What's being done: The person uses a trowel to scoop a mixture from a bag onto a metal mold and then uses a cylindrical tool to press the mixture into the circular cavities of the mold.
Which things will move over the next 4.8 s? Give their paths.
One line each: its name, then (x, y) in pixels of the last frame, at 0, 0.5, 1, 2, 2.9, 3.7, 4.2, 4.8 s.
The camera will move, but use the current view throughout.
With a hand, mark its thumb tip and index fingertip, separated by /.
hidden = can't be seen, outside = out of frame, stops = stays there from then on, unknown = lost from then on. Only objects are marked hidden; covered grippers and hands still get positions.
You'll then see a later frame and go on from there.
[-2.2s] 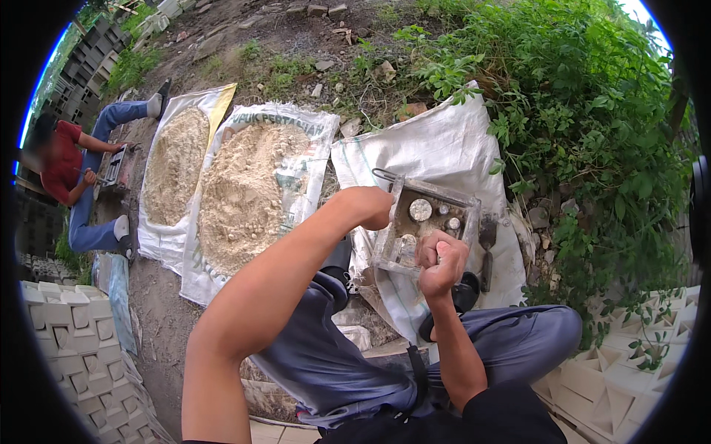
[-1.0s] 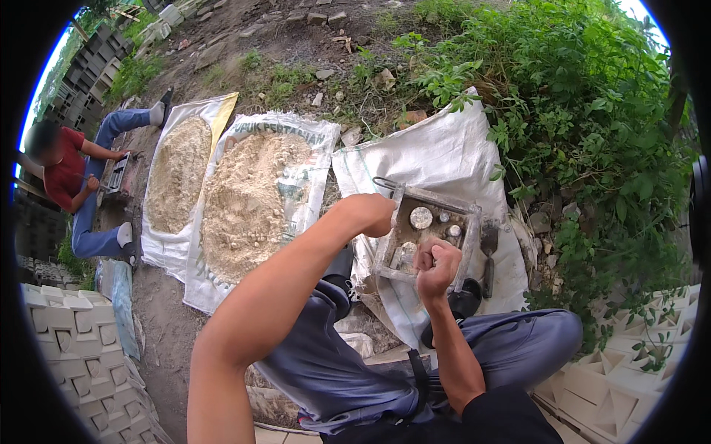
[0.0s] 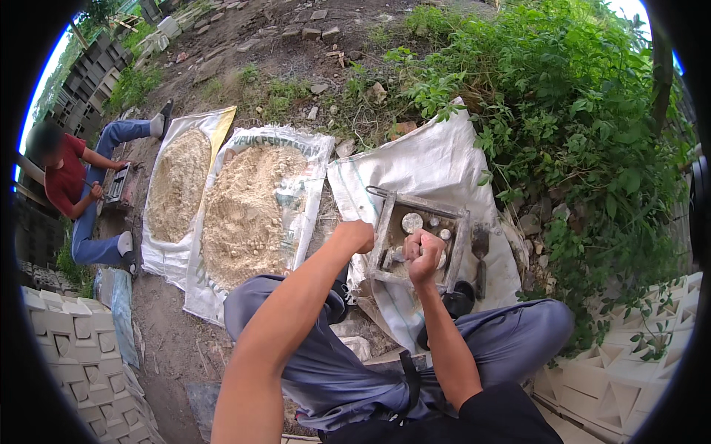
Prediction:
metal tamper with cylindrical handle: (418, 253) (406, 266) (412, 256) (423, 262) (415, 255) (412, 248) (420, 257) (440, 273)
left hand: (369, 235)/(364, 235) (369, 241)/(373, 254) (365, 241)/(369, 254) (367, 242)/(370, 255) (362, 243)/(366, 255) (366, 243)/(370, 256) (365, 243)/(368, 253) (369, 241)/(369, 248)
right hand: (423, 237)/(414, 255) (395, 248)/(393, 258) (422, 239)/(418, 244) (422, 253)/(419, 254) (424, 245)/(422, 254) (410, 242)/(410, 243) (418, 249)/(416, 262) (439, 256)/(436, 280)

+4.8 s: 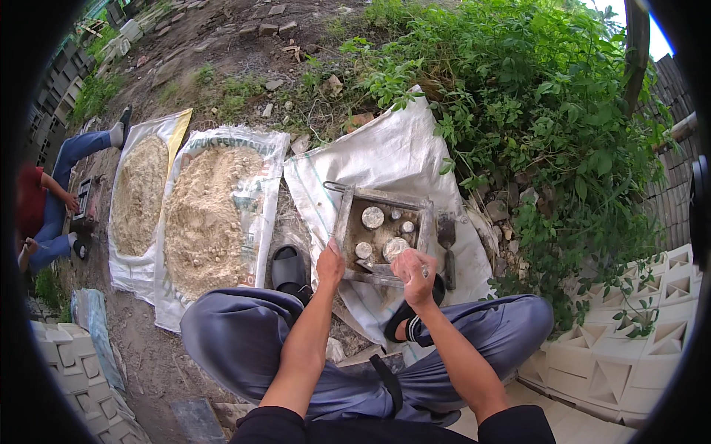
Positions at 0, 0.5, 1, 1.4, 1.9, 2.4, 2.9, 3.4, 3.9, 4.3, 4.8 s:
metal tamper with cylindrical handle: (407, 270) (404, 279) (421, 268) (418, 274) (412, 270) (407, 274) (414, 272) (405, 267) (404, 272) (398, 269) (389, 277)
right hand: (403, 251)/(403, 277) (400, 277)/(407, 291) (429, 256)/(423, 276) (419, 262)/(418, 281) (412, 262)/(408, 271) (408, 265)/(407, 280) (415, 265)/(416, 280) (408, 263)/(407, 277) (404, 264)/(408, 282) (403, 264)/(403, 280) (385, 274)/(385, 280)

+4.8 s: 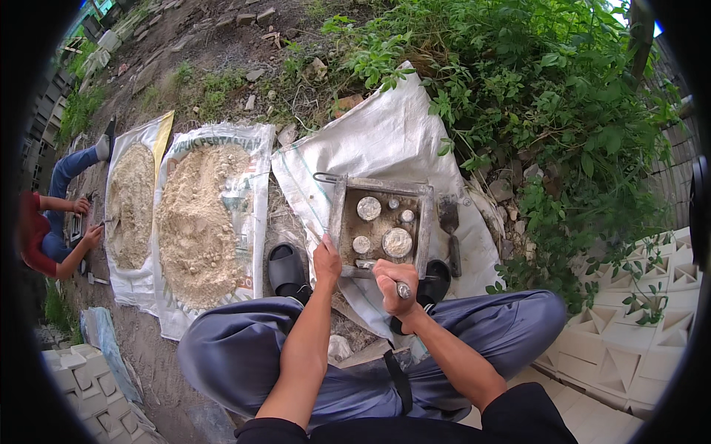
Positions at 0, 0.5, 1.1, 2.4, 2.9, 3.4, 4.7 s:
metal tamper with cylindrical handle: (389, 279) (398, 280) (411, 275) (422, 276) (418, 269) (394, 272) (404, 275)
right hand: (384, 276)/(385, 282) (390, 280)/(392, 286) (410, 271)/(412, 278) (419, 277)/(417, 283) (416, 263)/(418, 280) (390, 266)/(390, 272) (398, 265)/(397, 276)

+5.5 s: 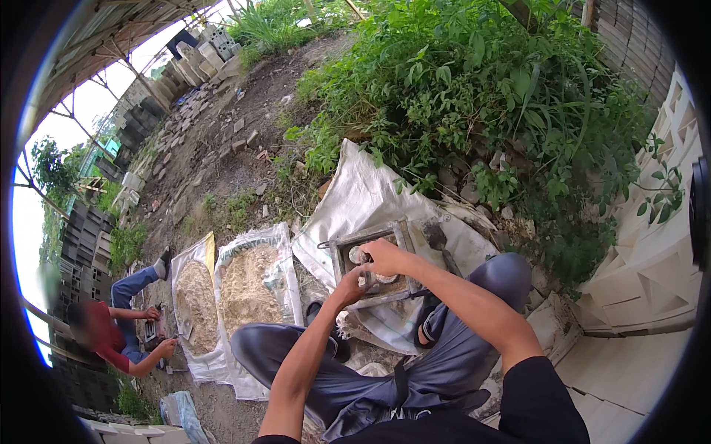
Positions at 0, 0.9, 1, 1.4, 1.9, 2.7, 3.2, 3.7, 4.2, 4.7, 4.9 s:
metal tamper with cylindrical handle: (368, 270) (406, 252) (411, 246) (414, 238) (409, 242) (408, 243) (405, 239) (414, 235) (420, 234) stops
left hand: (370, 282)/(368, 273) (372, 236)/(373, 229) (370, 248)/(363, 239) (394, 302)/(399, 281) (368, 291)/(362, 272) (372, 290)/(374, 270) (365, 266)/(366, 259) (370, 246)/(362, 238) (396, 258)/(389, 239) (392, 264)/(386, 250) (358, 268)/(341, 258)
right hand: (362, 270)/(362, 261) (388, 246)/(391, 251) (400, 228)/(402, 239) (407, 214)/(412, 227) (396, 224)/(401, 241) (396, 223)/(402, 241) (396, 221)/(399, 239) (406, 218)/(407, 236) (416, 212)/(417, 228) stops

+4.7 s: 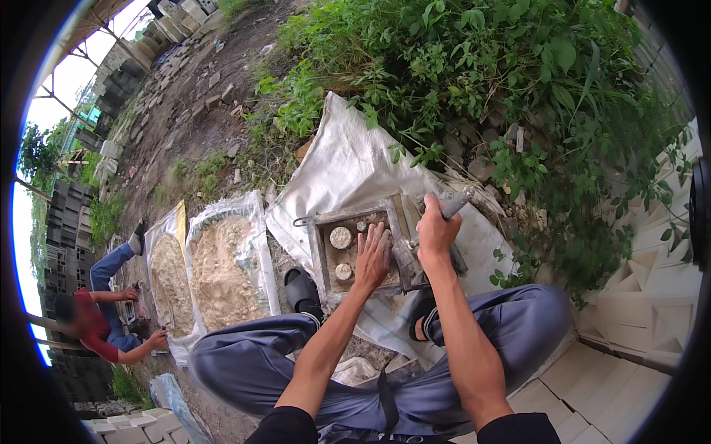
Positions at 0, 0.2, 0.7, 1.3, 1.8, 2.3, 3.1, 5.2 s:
metal tamper with cylindrical handle: (431, 230) (432, 230) (427, 226) (423, 226) (438, 222) (426, 222) (398, 262) (391, 213)
left hand: (386, 248)/(380, 230) (345, 250)/(325, 238) (354, 255)/(331, 245) (361, 245)/(358, 249) (391, 252)/(382, 247) (389, 265)/(389, 249) (366, 267)/(342, 241) (365, 267)/(342, 242)
right hand: (434, 197)/(429, 219) (430, 198)/(426, 219) (426, 199)/(423, 220) (420, 199)/(419, 222) (438, 191)/(433, 214) (423, 192)/(419, 215) (382, 243)/(391, 260) (380, 194)/(389, 211)

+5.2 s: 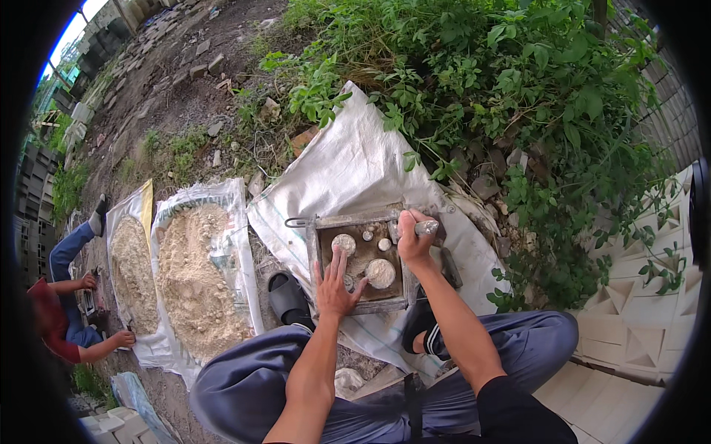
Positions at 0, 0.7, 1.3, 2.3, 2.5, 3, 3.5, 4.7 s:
metal tamper with cylindrical handle: (414, 231) (421, 245) (424, 263) (420, 294) (421, 294) (424, 300) (417, 297) (418, 229)
right hand: (406, 210)/(411, 228) (408, 225)/(411, 244) (424, 241)/(424, 263) (408, 277)/(414, 294) (415, 284)/(418, 297) (419, 285)/(422, 301) (402, 277)/(405, 288) (405, 211)/(409, 227)

